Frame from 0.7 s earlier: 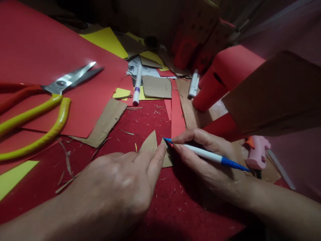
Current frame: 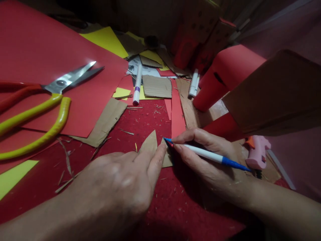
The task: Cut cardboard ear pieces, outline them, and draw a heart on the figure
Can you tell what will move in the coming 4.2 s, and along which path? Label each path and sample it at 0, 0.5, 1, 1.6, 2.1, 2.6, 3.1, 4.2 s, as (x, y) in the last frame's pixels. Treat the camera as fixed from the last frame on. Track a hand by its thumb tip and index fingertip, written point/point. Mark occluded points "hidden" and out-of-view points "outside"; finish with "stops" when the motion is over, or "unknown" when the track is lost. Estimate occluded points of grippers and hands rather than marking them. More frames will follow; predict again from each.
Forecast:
blue and white marker pen: (207, 155) (212, 155) (213, 155) (220, 157) (226, 160) (219, 158) (224, 161) (224, 162)
right hand: (175, 146)/(172, 149) (178, 147)/(179, 153) (178, 148)/(180, 154) (183, 152)/(186, 160) (187, 156)/(187, 163) (185, 150)/(185, 160) (189, 157)/(189, 164) (186, 157)/(187, 164)

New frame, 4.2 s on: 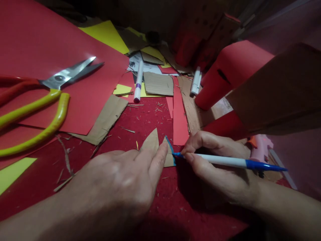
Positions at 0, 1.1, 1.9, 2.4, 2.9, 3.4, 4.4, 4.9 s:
blue and white marker pen: (228, 161) (233, 167) (232, 166) (232, 163) (231, 165) (235, 159) (210, 155) (211, 156)
left hand: (139, 166)/(166, 143) (140, 164)/(168, 142) (136, 166)/(167, 142) (140, 168)/(167, 143) (138, 167)/(168, 144) (142, 168)/(164, 147) (140, 167)/(165, 145) (141, 168)/(160, 150)
right hand: (188, 156)/(189, 163) (189, 163)/(191, 171) (191, 158)/(192, 166) (191, 157)/(192, 166) (190, 155)/(190, 166) (189, 150)/(193, 158) (176, 148)/(181, 152) (174, 149)/(181, 153)

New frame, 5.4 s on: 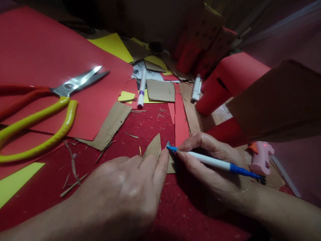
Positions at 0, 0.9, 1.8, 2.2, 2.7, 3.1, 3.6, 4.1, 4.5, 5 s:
blue and white marker pen: (213, 162) (215, 161) (215, 161) (218, 162) (219, 164) (215, 167) (213, 169) (214, 171) (219, 165) (216, 169)
left hand: (149, 169)/(161, 155) (156, 182)/(168, 158) (169, 186)/(181, 156) (152, 183)/(166, 157) (154, 182)/(166, 158) (149, 183)/(166, 157) (153, 181)/(168, 156) (157, 184)/(168, 160) (156, 186)/(169, 157) (157, 189)/(169, 161)
right hand: (176, 154)/(182, 159) (179, 151)/(184, 157) (181, 152)/(185, 158) (180, 153)/(187, 160) (182, 153)/(188, 158) (181, 157)/(183, 160) (178, 160)/(180, 163) (179, 162)/(181, 167) (182, 152)/(186, 159) (183, 159)/(183, 163)

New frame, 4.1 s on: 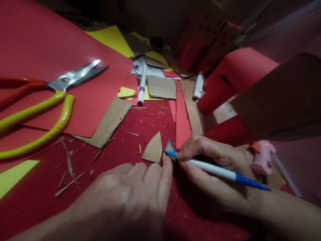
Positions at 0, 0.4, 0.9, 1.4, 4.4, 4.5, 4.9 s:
blue and white marker pen: (217, 170) (222, 164) (219, 168) (219, 167) (218, 170) stops
right hand: (180, 161)/(182, 166) (184, 151)/(188, 158) (184, 157)/(184, 162) (182, 154)/(184, 159) (180, 162)/(183, 167) stops

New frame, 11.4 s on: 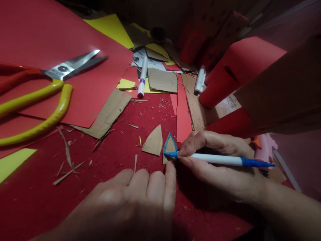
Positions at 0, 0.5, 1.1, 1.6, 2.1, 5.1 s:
left hand: (153, 196)/(168, 169) (159, 182)/(167, 166) (159, 190)/(167, 169) unknown
right hand: (180, 157)/(186, 163) (181, 156)/(186, 162) (180, 159)/(184, 166) (181, 161)/(185, 167) (181, 163)/(188, 170) (178, 166)/(182, 170)

